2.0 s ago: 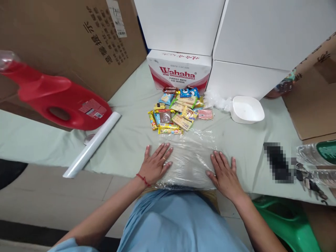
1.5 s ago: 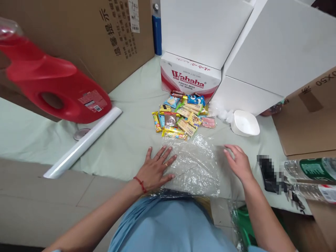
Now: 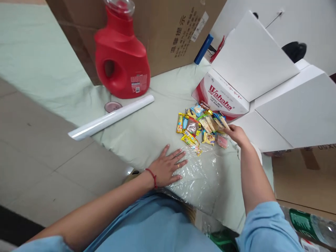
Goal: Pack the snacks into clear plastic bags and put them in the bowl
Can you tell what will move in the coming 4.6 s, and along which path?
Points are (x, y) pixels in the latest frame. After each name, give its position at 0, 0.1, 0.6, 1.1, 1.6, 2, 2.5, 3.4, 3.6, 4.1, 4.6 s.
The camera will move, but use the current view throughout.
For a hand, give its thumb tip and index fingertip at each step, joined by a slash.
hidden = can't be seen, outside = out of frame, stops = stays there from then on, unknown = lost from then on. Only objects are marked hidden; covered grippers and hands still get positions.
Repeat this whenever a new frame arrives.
green-edged cracker packet: (222, 123) (231, 135) (236, 177) (240, 180) (200, 176) (200, 173) (207, 174) (196, 172) (195, 171) (199, 172) (199, 172)
left hand: (182, 178)/(189, 163) (182, 178)/(189, 163) (183, 176)/(188, 163) (184, 181)/(189, 165) (180, 168)/(187, 159) (180, 166)/(185, 153) (180, 165)/(184, 152) (180, 165)/(184, 152) (179, 164)/(183, 152) (159, 181)/(179, 182) (177, 169)/(180, 167)
right hand: (222, 130)/(224, 132) (231, 139)/(230, 143) (240, 180)/(237, 181) (241, 184)/(240, 174) (204, 179)/(198, 168) (198, 181)/(200, 166) (208, 181)/(209, 168) (195, 178)/(196, 165) (195, 179)/(195, 164) (204, 223)/(204, 212) (212, 207)/(207, 205)

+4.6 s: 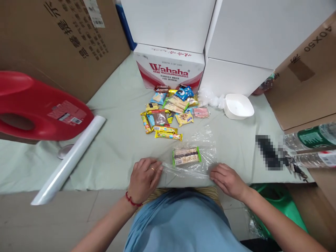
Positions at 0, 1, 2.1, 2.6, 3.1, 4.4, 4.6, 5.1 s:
clear plastic wrap sheet: (189, 155) (189, 159) (187, 161) (184, 161) (184, 154) (184, 149) stops
left hand: (159, 167)/(163, 164) (171, 159)/(170, 153) (178, 154)/(175, 145) (149, 144)/(154, 132) (164, 169)/(170, 164) (159, 162)/(162, 166) (160, 158)/(161, 162) (148, 171)/(154, 166)
right hand: (213, 178)/(208, 178) (198, 182)/(196, 170) (183, 182)/(177, 181) (192, 170)/(185, 170) (181, 149)/(184, 154) (203, 171)/(201, 161) (206, 151)/(203, 153) (201, 135)/(200, 131)

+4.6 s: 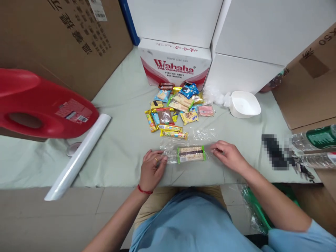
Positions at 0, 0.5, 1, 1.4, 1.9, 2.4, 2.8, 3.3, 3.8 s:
clear plastic wrap sheet: (189, 148) (190, 147) (192, 152) (191, 152) (202, 154) (198, 152) (186, 150) (185, 150) (189, 148)
left hand: (166, 157)/(166, 161) (156, 170)/(161, 166) (186, 159)/(190, 154) (152, 147)/(156, 145) (188, 159)/(189, 155) (197, 167)/(197, 153) (195, 167)/(196, 152) (179, 161)/(186, 153) (171, 162)/(176, 154)
right hand: (212, 150)/(209, 152) (206, 134)/(206, 129) (190, 148)/(183, 147) (194, 161)/(182, 159) (196, 165)/(185, 162) (215, 154)/(216, 151) (192, 147)/(192, 149) (193, 146)/(191, 147) (179, 161)/(175, 147)

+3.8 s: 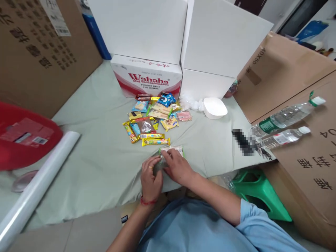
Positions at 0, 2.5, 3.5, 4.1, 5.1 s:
clear plastic wrap sheet: (173, 152) (213, 106) stops
green-edged cracker packet: (173, 152) (212, 106) stops
clear plastic wrap sheet: hidden (206, 119) (179, 140) (184, 138) (191, 138)
left hand: (157, 169)/(161, 160) (143, 168)/(143, 165) (171, 133)/(170, 138) (175, 134)/(177, 140) (166, 137)/(163, 140)
right hand: (165, 167)/(159, 154) (207, 122)/(208, 122) (196, 134)/(192, 135) (190, 137)/(192, 138) (212, 142)/(215, 141)

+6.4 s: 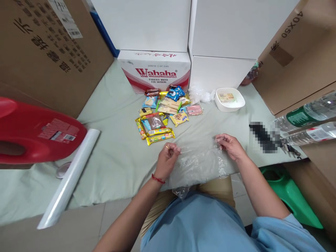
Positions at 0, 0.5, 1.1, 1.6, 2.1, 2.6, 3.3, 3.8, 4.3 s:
clear plastic wrap sheet: (197, 165) (200, 158) (196, 158) (190, 159) (192, 158) (193, 160) (197, 157) (195, 161) (193, 161)
stacked green-edged cracker packets: (169, 106) (169, 106) (169, 106) (167, 105) (168, 107) (181, 98) (223, 123) (197, 154) (194, 151)
left hand: (181, 148)/(176, 152) (177, 153)/(177, 150) (180, 159)/(179, 146) (180, 159)/(179, 146) (180, 159)/(179, 146) (180, 158)/(179, 146) (179, 157)/(178, 146) stops
right hand: (216, 139)/(216, 137) (221, 136)/(223, 132) (209, 135)/(208, 133) (166, 110)/(169, 103) (169, 114)/(173, 104) (183, 106)/(185, 99) (225, 126)/(225, 122) (200, 152)/(196, 148) (198, 157)/(191, 144)

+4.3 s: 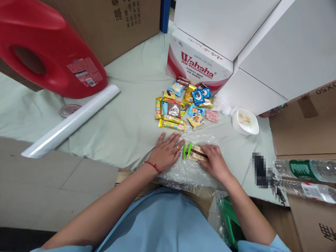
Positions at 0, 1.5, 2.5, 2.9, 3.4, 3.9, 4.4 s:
clear plastic wrap sheet: (193, 162) (196, 162) (197, 151) (202, 152) (193, 153) (196, 158) (205, 159)
stacked green-edged cracker packets: (196, 153) (193, 158) (193, 159) (193, 157) (190, 155) (189, 155) (193, 155)
left hand: (180, 150)/(186, 141) (179, 150)/(184, 139) (173, 138)/(168, 140) (180, 162)/(194, 158) (187, 159)/(192, 158) (173, 142)/(168, 139) (198, 170)/(201, 158)
right hand: (199, 160)/(198, 146) (196, 166)/(199, 152) (220, 162)/(216, 158) (216, 141)/(215, 135) (199, 154)/(189, 150) (193, 166)/(184, 159) (200, 172)/(193, 171)

